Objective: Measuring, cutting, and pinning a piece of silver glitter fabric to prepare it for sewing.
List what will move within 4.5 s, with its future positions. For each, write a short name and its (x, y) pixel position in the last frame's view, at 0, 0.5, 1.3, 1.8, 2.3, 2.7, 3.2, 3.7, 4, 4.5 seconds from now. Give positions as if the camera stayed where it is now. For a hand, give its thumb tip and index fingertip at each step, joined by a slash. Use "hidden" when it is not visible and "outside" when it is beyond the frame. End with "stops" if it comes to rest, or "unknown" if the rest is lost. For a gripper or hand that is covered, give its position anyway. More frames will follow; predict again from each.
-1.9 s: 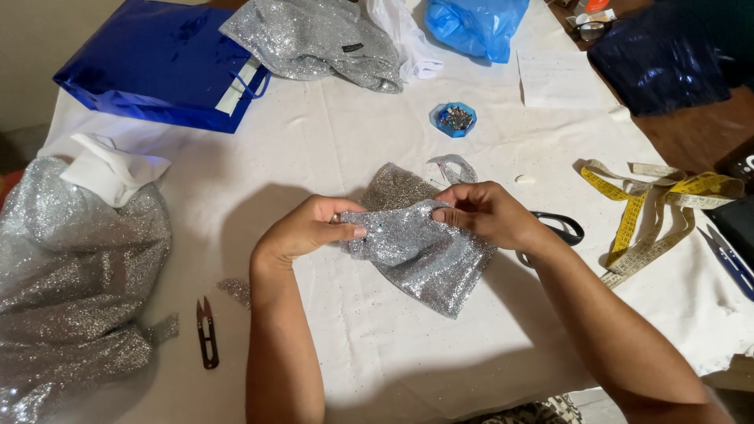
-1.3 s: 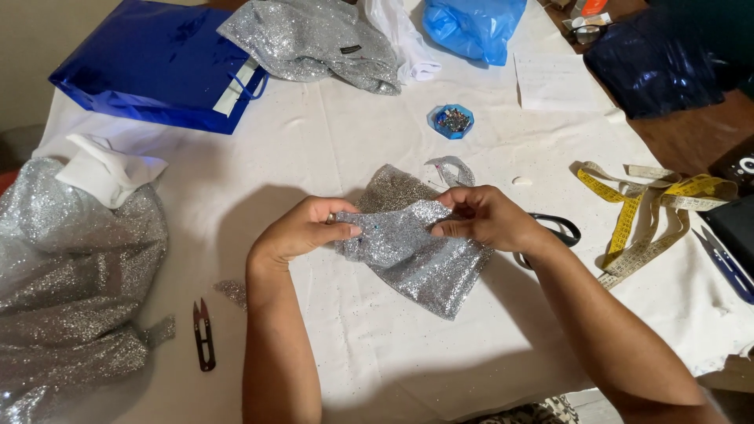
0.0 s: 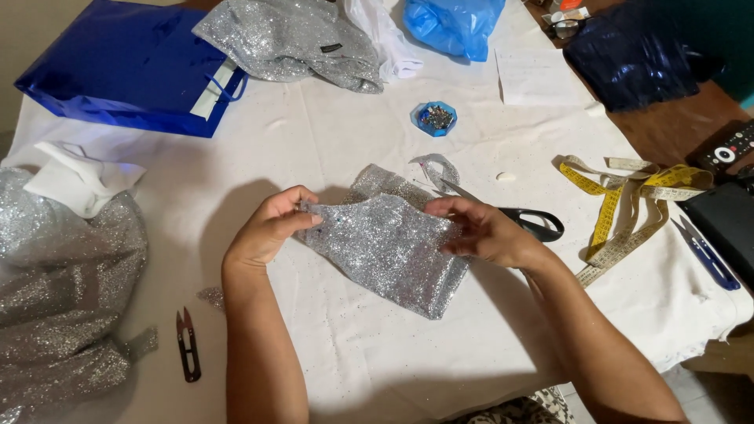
left hand: (318, 221)/(322, 208) (315, 220)/(321, 202) (316, 223)/(323, 203) (317, 220)/(323, 201) (317, 210)/(324, 202) (315, 206)/(322, 199) (315, 207)/(322, 200) (313, 208)/(321, 200) (314, 206)/(322, 199) (328, 208)/(337, 200)
right hand: (448, 252)/(425, 210) (454, 241)/(446, 206) (464, 235)/(452, 211) (465, 236)/(452, 212) (464, 236)/(450, 214) (464, 236)/(450, 214) (463, 235)/(450, 215) (462, 236)/(449, 216) (463, 236)/(451, 215) (451, 258)/(433, 227)

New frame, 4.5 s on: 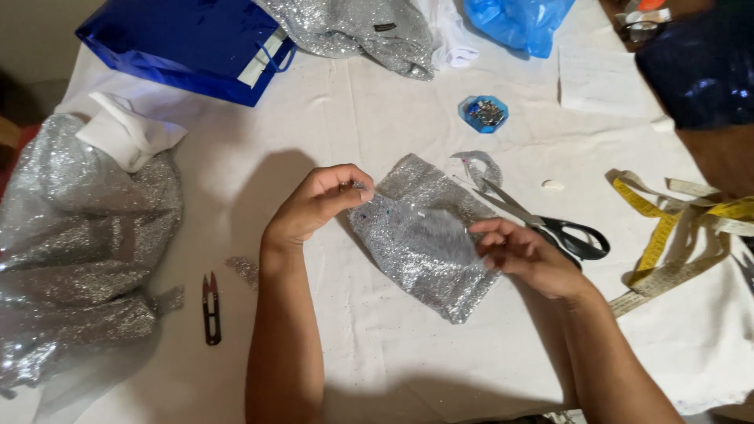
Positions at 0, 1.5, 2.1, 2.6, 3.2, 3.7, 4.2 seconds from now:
pinned silver glitter fabric piece: (426, 253) (474, 295) (484, 297) stops
left hand: (370, 196)/(380, 188) (493, 266)/(459, 244) (507, 290)/(490, 281) (511, 281)/(490, 277) (507, 275)/(491, 270) (506, 279)/(492, 273) (503, 275)/(485, 272)
right hand: (488, 265)/(472, 229) (498, 315)/(499, 303) (505, 304)/(501, 286) (507, 278)/(493, 267) (508, 269)/(496, 269) (511, 280)/(506, 279) (524, 296)/(526, 294)

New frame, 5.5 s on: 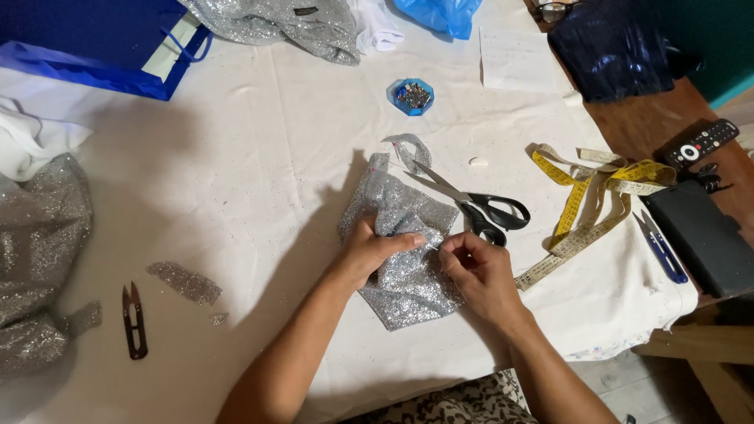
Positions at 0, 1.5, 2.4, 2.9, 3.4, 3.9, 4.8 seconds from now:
large black-handled scissors: (465, 199) (464, 200) (496, 231) (474, 233) stops
left hand: (424, 242)/(413, 237) (424, 244)/(405, 238) (424, 240)/(403, 233) (426, 240)/(402, 216) (426, 236)/(401, 190) stops
right hand: (439, 257)/(441, 257) (486, 222)/(488, 204) (521, 287)/(515, 256) (491, 291)/(496, 251) (484, 279)/(492, 249) stops

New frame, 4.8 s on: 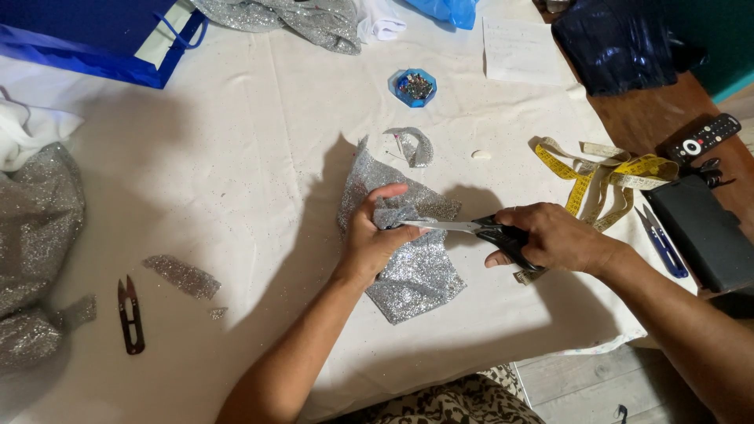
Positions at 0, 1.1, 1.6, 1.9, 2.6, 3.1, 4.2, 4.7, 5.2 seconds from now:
pinned silver glitter fabric piece: (413, 265) (413, 261) (405, 260) (403, 261) (403, 259) (397, 258) stops
large black-handled scissors: (474, 227) (469, 223) (464, 223) (464, 225) (459, 223) (458, 225) (459, 226) (448, 224) (447, 225)
left hand: (426, 226)/(402, 188) (419, 216)/(403, 184) (405, 223)/(392, 206) (401, 226)/(390, 221) (407, 220)/(396, 219) (393, 223)/(389, 212) (387, 213)/(355, 224) (392, 219)/(372, 226) (396, 216)/(374, 225)
right hand: (490, 269)/(494, 242) (476, 265)/(487, 250) (468, 263)/(481, 246) (473, 268)/(483, 248) (463, 262)/(475, 243) (464, 266)/(475, 244) (467, 265)/(478, 250) (455, 267)/(471, 248) (456, 265)/(470, 250)

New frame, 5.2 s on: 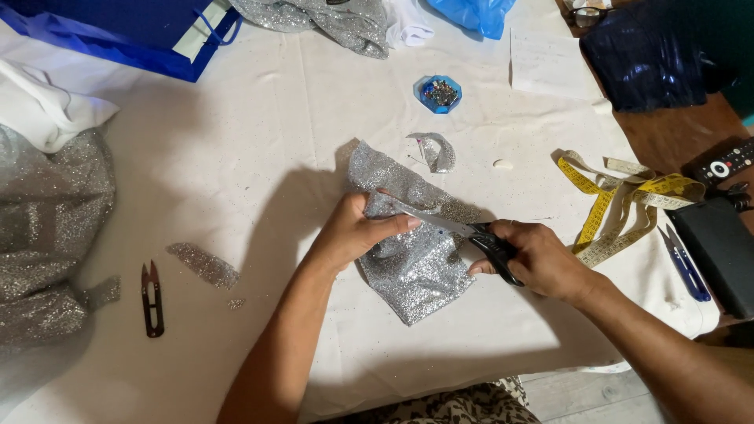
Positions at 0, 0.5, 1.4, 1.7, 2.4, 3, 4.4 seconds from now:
large black-handled scissors: (468, 231) (467, 230) (462, 227) (455, 224) (451, 222) (453, 223) (496, 174)
left hand: (421, 218)/(398, 225) (402, 215)/(364, 230) (404, 211)/(388, 223) (404, 218)/(400, 218) (404, 224)/(403, 216) (388, 209)/(386, 203) (388, 209)/(391, 207)
right hand: (474, 271)/(489, 256) (474, 271)/(489, 255) (466, 267)/(478, 253) (455, 267)/(467, 249) (450, 263)/(462, 246) (452, 263)/(464, 250) (481, 219)/(496, 214)

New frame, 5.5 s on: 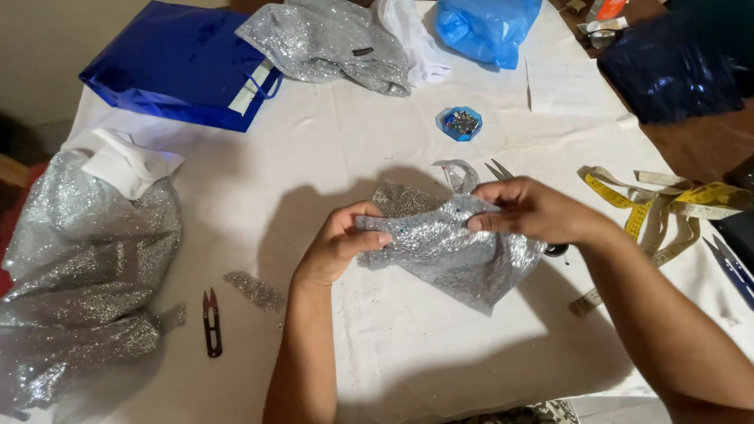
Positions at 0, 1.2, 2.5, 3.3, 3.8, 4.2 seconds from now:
pinned silver glitter fabric piece: (457, 250) (451, 252) (447, 253) (437, 249) stops
left hand: (388, 241)/(386, 232) (393, 239)/(395, 217) (382, 217)/(381, 208) (365, 209)/(363, 200) stops
right hand: (477, 230)/(463, 222) (468, 212)/(460, 222) (482, 234)/(465, 228) (521, 241)/(493, 212) (530, 255)/(499, 221) (527, 254)/(496, 220)

